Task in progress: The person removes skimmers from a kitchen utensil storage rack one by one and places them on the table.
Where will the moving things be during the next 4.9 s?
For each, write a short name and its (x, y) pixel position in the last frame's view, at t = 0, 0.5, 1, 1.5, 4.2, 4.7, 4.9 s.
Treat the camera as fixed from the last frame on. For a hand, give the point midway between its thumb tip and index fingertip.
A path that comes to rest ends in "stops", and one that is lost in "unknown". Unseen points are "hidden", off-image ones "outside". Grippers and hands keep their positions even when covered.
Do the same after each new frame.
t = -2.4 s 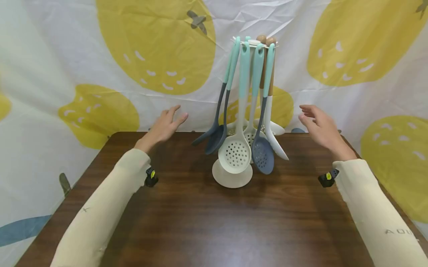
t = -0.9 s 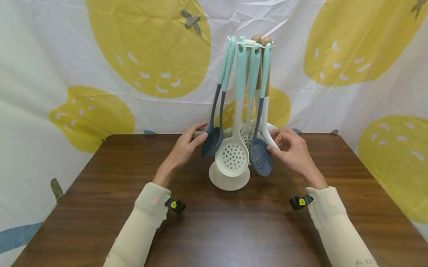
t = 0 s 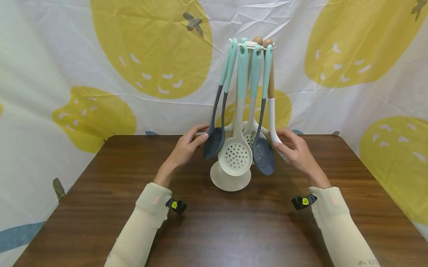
white skimmer with wooden handle: (272, 108) (276, 107) (305, 106) (336, 132) (345, 161) (352, 173) (352, 173)
right hand: (266, 138) (269, 135) (293, 130) (327, 145) (333, 160) (291, 137) (274, 135)

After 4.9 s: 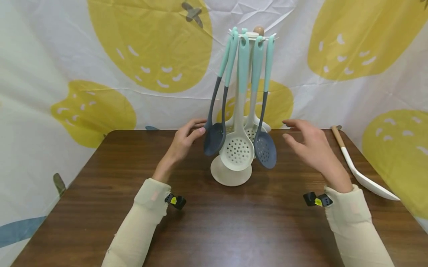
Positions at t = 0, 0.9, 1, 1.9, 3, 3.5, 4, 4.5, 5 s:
gray skimmer with mint handle: (214, 94) (182, 88) (170, 93) (113, 151) (115, 155) stops
gray skimmer with mint handle: (264, 105) (265, 105) (265, 105) (265, 105) (265, 104) (267, 104) (273, 102) (309, 93) (323, 113)
left hand: (204, 125) (188, 122) (182, 126) (116, 165) (116, 168) (128, 145) (151, 138) (179, 133) (209, 127)
right hand: (275, 129) (253, 140) (252, 141) (250, 144) (252, 143) (254, 143) (256, 145) (281, 135) (304, 141)

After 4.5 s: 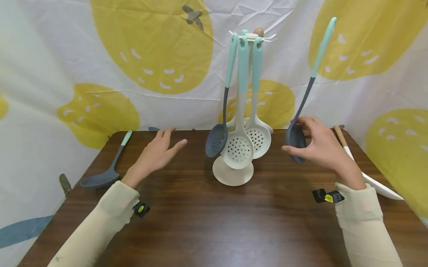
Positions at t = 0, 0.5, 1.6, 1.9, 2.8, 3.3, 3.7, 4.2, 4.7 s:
gray skimmer with mint handle: (307, 93) (321, 112) (324, 147) (324, 149) (325, 152) (324, 150) (324, 149) (326, 169) (326, 169)
left hand: (180, 133) (210, 127) (219, 131) (219, 131) (220, 132) (222, 133) (221, 133) stops
right hand: (280, 135) (303, 141) (313, 156) (313, 155) (313, 166) (310, 163) (307, 158) (297, 139) (274, 132)

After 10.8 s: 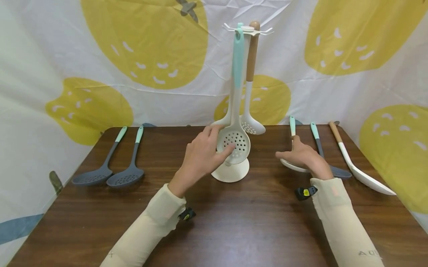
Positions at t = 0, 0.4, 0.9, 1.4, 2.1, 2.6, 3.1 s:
white skimmer with mint handle: (237, 98) (236, 98) (236, 97) (236, 98) (234, 97) (233, 98) (222, 89)
left hand: (225, 135) (231, 140) (232, 145) (232, 143) (231, 142) (229, 142) (222, 138)
right hand: (277, 143) (278, 144) (277, 151) (273, 155) (273, 149) (273, 142) (271, 138)

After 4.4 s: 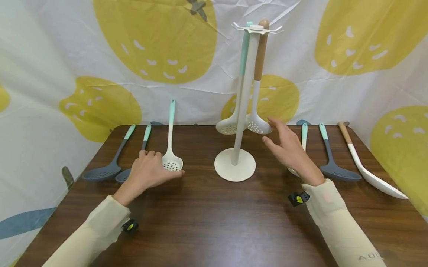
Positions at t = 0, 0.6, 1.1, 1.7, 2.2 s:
white skimmer with mint handle: (170, 139) (167, 150) stops
white skimmer with wooden handle: (257, 85) (259, 86) (262, 87) (263, 86) (265, 81)
left hand: (171, 167) (171, 170) (174, 168) (174, 161) (182, 142)

